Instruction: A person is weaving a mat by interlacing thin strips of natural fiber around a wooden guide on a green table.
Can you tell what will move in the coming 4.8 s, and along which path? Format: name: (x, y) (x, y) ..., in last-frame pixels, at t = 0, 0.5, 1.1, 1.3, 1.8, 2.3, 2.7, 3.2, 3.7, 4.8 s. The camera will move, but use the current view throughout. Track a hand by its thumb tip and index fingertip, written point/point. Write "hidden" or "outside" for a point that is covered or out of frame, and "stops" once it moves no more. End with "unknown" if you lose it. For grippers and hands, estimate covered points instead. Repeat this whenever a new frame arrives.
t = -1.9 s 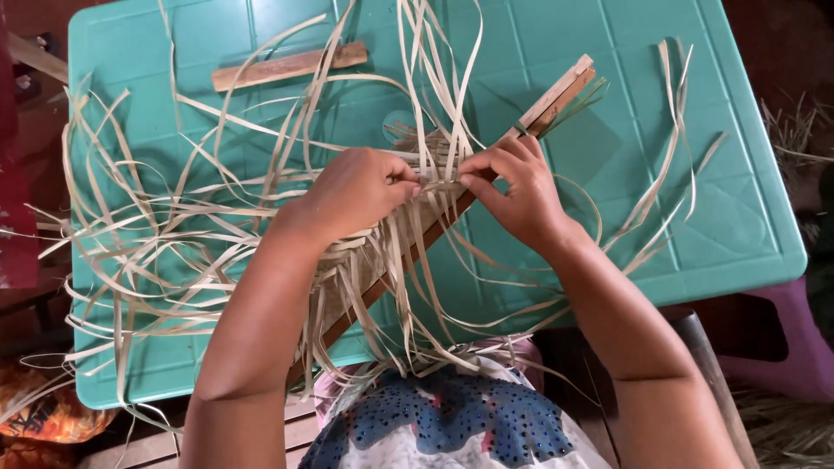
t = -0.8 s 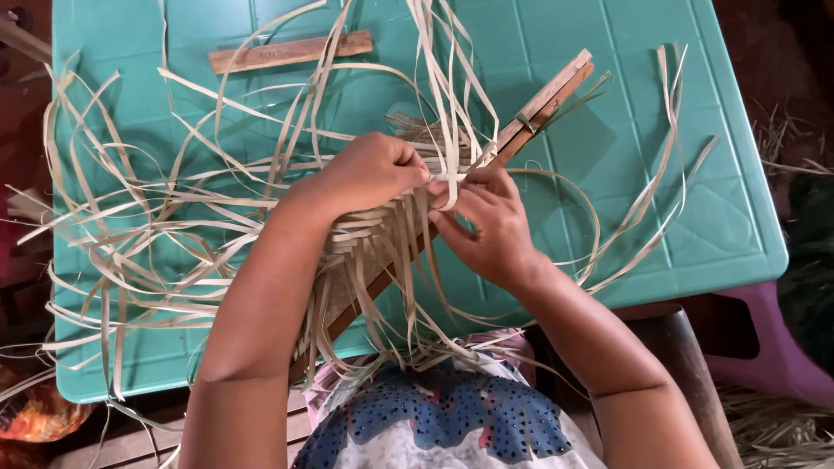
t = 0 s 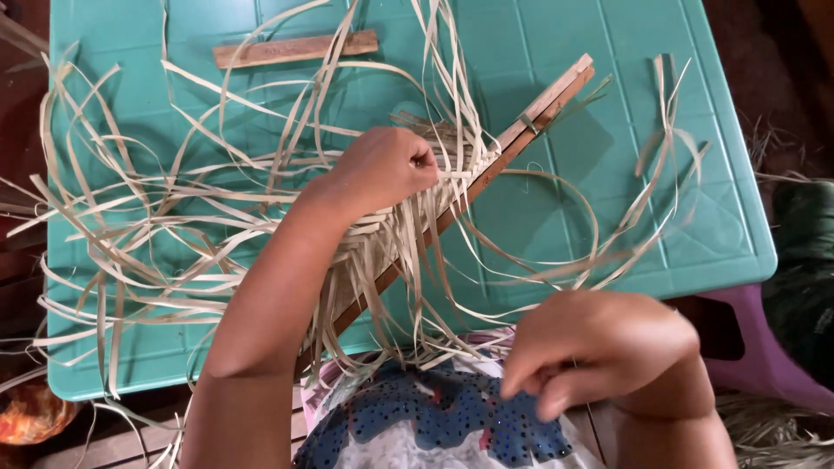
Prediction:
left hand: (428, 172)/(420, 189) (434, 173)/(423, 186) (437, 169)/(427, 180) (431, 175)/(423, 182) (441, 176)/(432, 177) (441, 173)/(434, 186) (445, 172)/(440, 183) (445, 168)/(427, 184) (439, 170)/(423, 179) (449, 170)/(422, 178)
right hand: (526, 358)/(508, 352) (446, 207)/(459, 203) (461, 152)/(453, 162) (509, 99)/(494, 110) (453, 151)/(457, 162) (449, 207)/(453, 204) (481, 202)/(486, 195) (455, 204)/(473, 208) (494, 99)/(494, 107) (464, 208)/(471, 207)

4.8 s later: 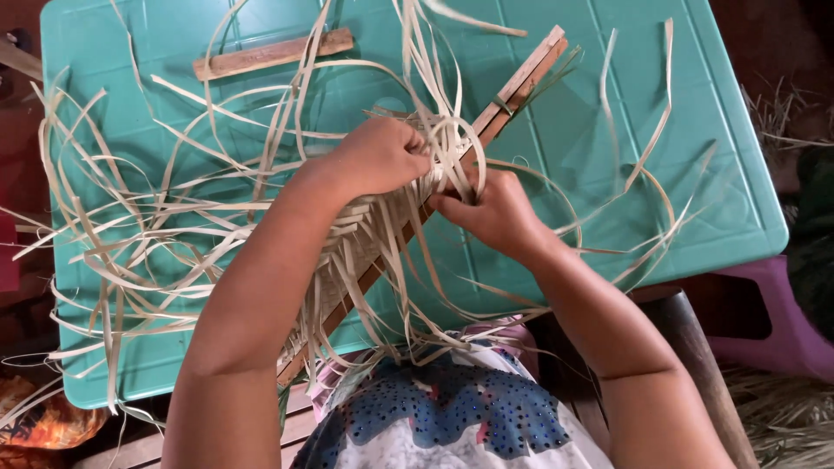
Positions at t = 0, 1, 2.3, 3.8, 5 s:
woven fiber mat with loose strips: (365, 228) (366, 224) (366, 221) (371, 215) (360, 206)
left hand: (422, 163)/(394, 174) (431, 156)/(407, 168) (428, 159)/(407, 169) (435, 153)/(402, 161) outside/(323, 19)
right hand: (440, 201)/(448, 199) (475, 201)/(489, 196) (430, 125)/(464, 134) (562, 128)/(594, 50) (576, 222)/(565, 193)

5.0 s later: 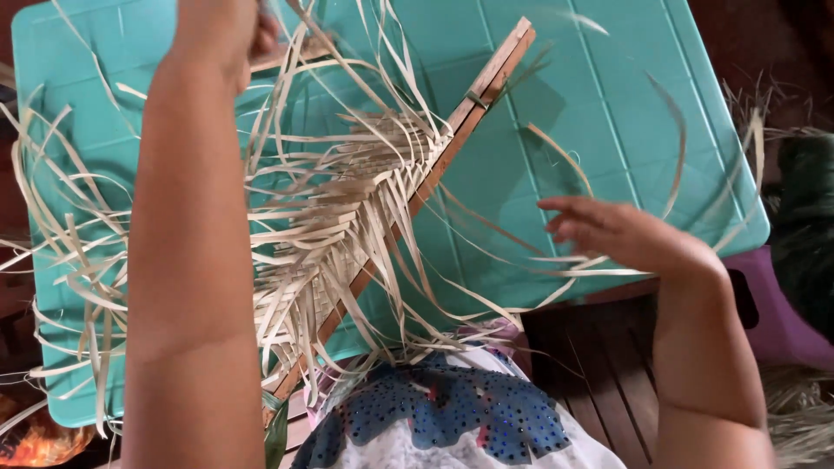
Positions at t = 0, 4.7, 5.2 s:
woven fiber mat with loose strips: (345, 215) (322, 233) (326, 228)
right hand: (560, 226)/(549, 197) (421, 146)/(409, 147) (424, 149)/(413, 147)

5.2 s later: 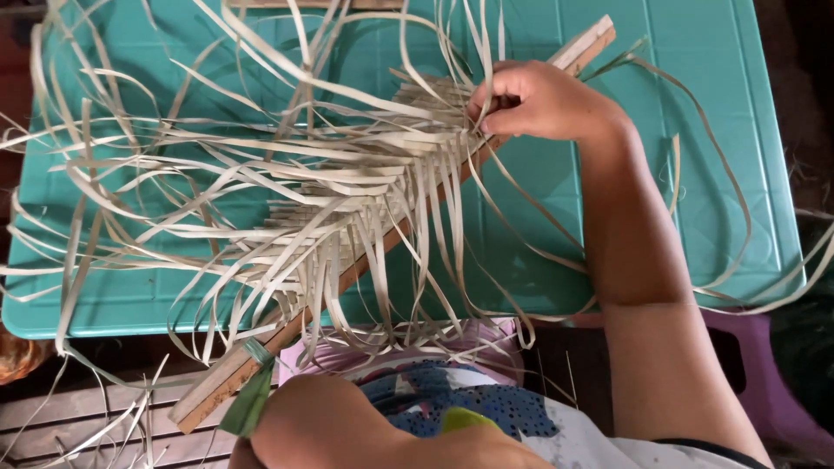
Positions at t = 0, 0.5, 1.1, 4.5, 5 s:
small lime-green object: hidden (435, 391) hidden (283, 433) hidden
right hand: (485, 124)/(472, 120) (484, 132)/(470, 127) (487, 129)/(472, 120) (478, 139)/(500, 126) (465, 121)/(488, 123)

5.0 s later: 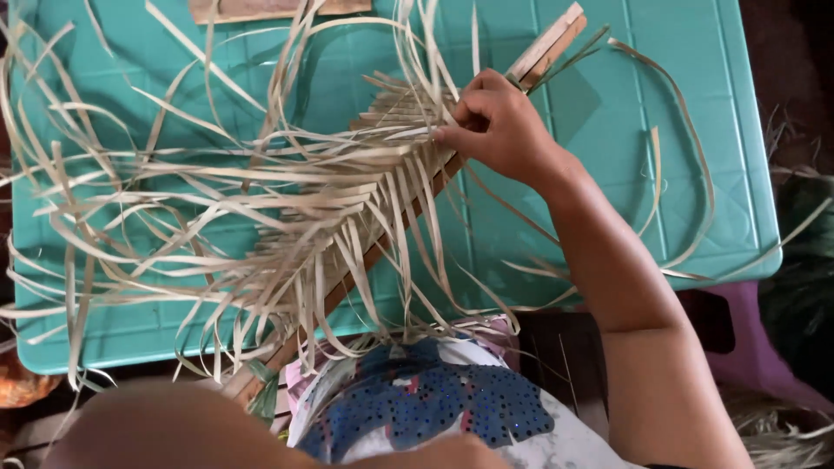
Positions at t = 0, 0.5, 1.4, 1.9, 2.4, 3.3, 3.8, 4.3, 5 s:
woven fiber mat with loose strips: (345, 198) (358, 188) (376, 207) (375, 188) (360, 186) (372, 190) (367, 188) (362, 193) (361, 193)
right hand: (437, 134)/(460, 133) (448, 133)/(458, 140) (450, 56)/(431, 40) (462, 146)/(476, 136) (466, 165)/(478, 153) (459, 148)/(468, 136) (448, 133)/(460, 124) (420, 113)/(422, 114) (418, 172)/(418, 179)

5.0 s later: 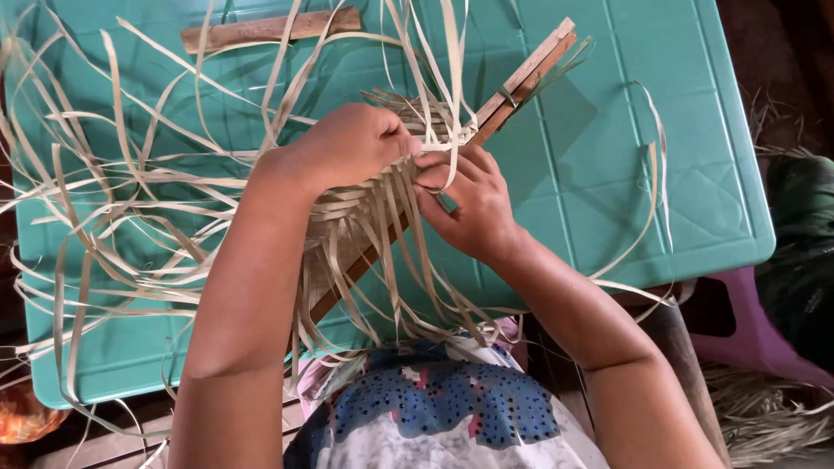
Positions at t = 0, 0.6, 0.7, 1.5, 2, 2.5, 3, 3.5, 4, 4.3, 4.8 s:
left hand: (402, 144)/(385, 163) (411, 145)/(404, 162) (413, 144)/(405, 161) (414, 144)/(403, 163) (420, 151)/(405, 157) (412, 147)/(408, 164) (424, 136)/(411, 160) (427, 141)/(404, 161) (434, 137)/(411, 157) (424, 144)/(405, 159) (432, 145)/(413, 160)
right hand: (419, 183)/(420, 189) (481, 330)/(476, 339) (464, 272)/(446, 258) (445, 112)/(457, 124) (430, 122)/(441, 133) (417, 190)/(426, 186) (453, 181)/(454, 177) (440, 181)/(448, 195) (453, 165)/(480, 163) (444, 90)/(477, 107) (441, 121)/(449, 133)

